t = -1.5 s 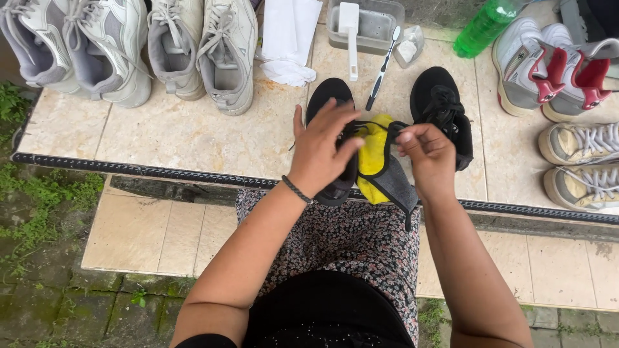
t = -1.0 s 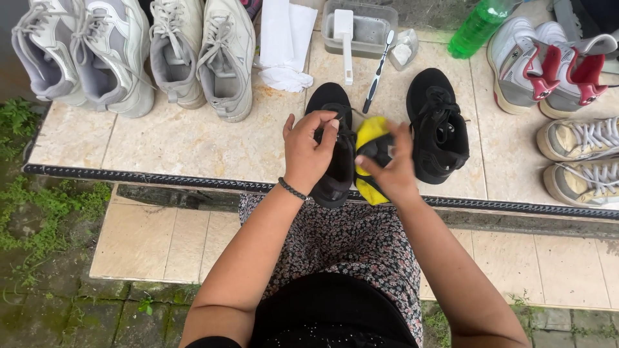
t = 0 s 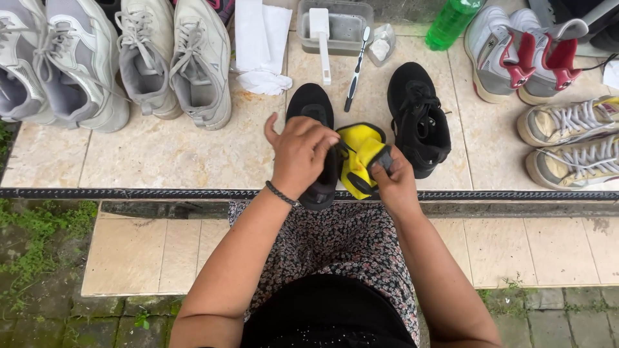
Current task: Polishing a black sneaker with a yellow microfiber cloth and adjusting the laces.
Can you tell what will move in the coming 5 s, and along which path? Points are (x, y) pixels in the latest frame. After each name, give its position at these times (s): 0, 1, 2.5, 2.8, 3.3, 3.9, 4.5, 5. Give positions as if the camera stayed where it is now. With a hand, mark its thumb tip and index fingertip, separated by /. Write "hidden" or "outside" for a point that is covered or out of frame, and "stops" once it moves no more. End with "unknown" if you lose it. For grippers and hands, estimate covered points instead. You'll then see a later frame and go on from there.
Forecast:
black sneaker: (419, 119) (391, 134) (370, 149) (375, 150) (385, 158) (335, 139) (339, 147) (318, 149)
yellow and gray microfiber cloth: (364, 159) (391, 201) (384, 208) (381, 218) (417, 220) (435, 226) (398, 223) (434, 215)
left hand: (337, 137)/(336, 137) (302, 181)/(301, 154) (344, 205)/(340, 192) (334, 210)/(336, 202) (346, 201)/(331, 169) (333, 184)/(303, 131) (351, 199)/(303, 133) (319, 188)/(302, 140)
right hand: (371, 161)/(367, 155) (407, 193)/(424, 188) (389, 182)/(391, 153) (393, 195)/(400, 162) (412, 203)/(425, 178) (460, 192)/(451, 184) (404, 203)/(412, 178) (475, 174)/(470, 155)

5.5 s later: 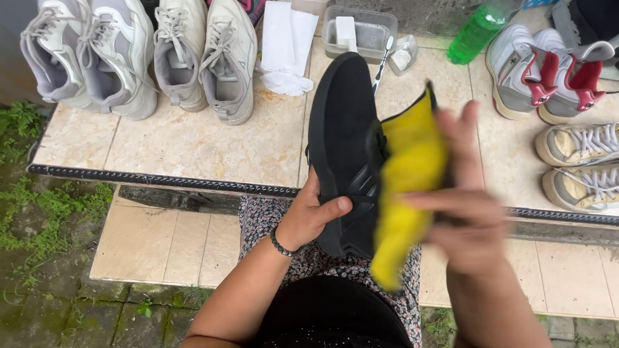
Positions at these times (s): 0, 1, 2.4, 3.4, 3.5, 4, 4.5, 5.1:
black sneaker: (348, 159) (398, 225) (379, 219) (362, 208) (362, 205) (377, 216) (363, 191) (333, 138)
yellow and gray microfiber cloth: (408, 184) (455, 139) (428, 201) (432, 186) (447, 186) (414, 204) (434, 169) (438, 136)
left hand: (347, 200)/(339, 150) (376, 255)/(386, 181) (349, 238)/(370, 195) (327, 233)/(348, 192) (327, 220)/(345, 179) (367, 238)/(371, 177) (338, 200)/(346, 155) (334, 156)/(360, 136)
right hand: (415, 224)/(408, 201) (501, 76)/(464, 88) (424, 160)/(433, 118) (454, 155)/(429, 135) (501, 153)/(469, 124) (396, 180)/(435, 109) (455, 116)/(445, 95) (528, 100)/(496, 92)

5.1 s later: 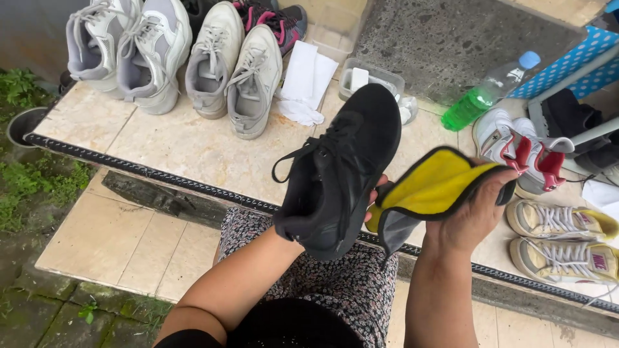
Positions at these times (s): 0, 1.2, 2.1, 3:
black sneaker: (339, 174) (345, 160) (354, 159) (402, 215)
yellow and gray microfiber cloth: (433, 191) (382, 232) (389, 256) (400, 277)
left hand: (338, 191)/(362, 177) (336, 162)/(304, 154) (343, 184)/(336, 145) (331, 202)/(314, 174)
right hand: (511, 176)/(485, 164) (417, 197)/(402, 191) (390, 208)/(395, 192) (422, 246)/(428, 240)

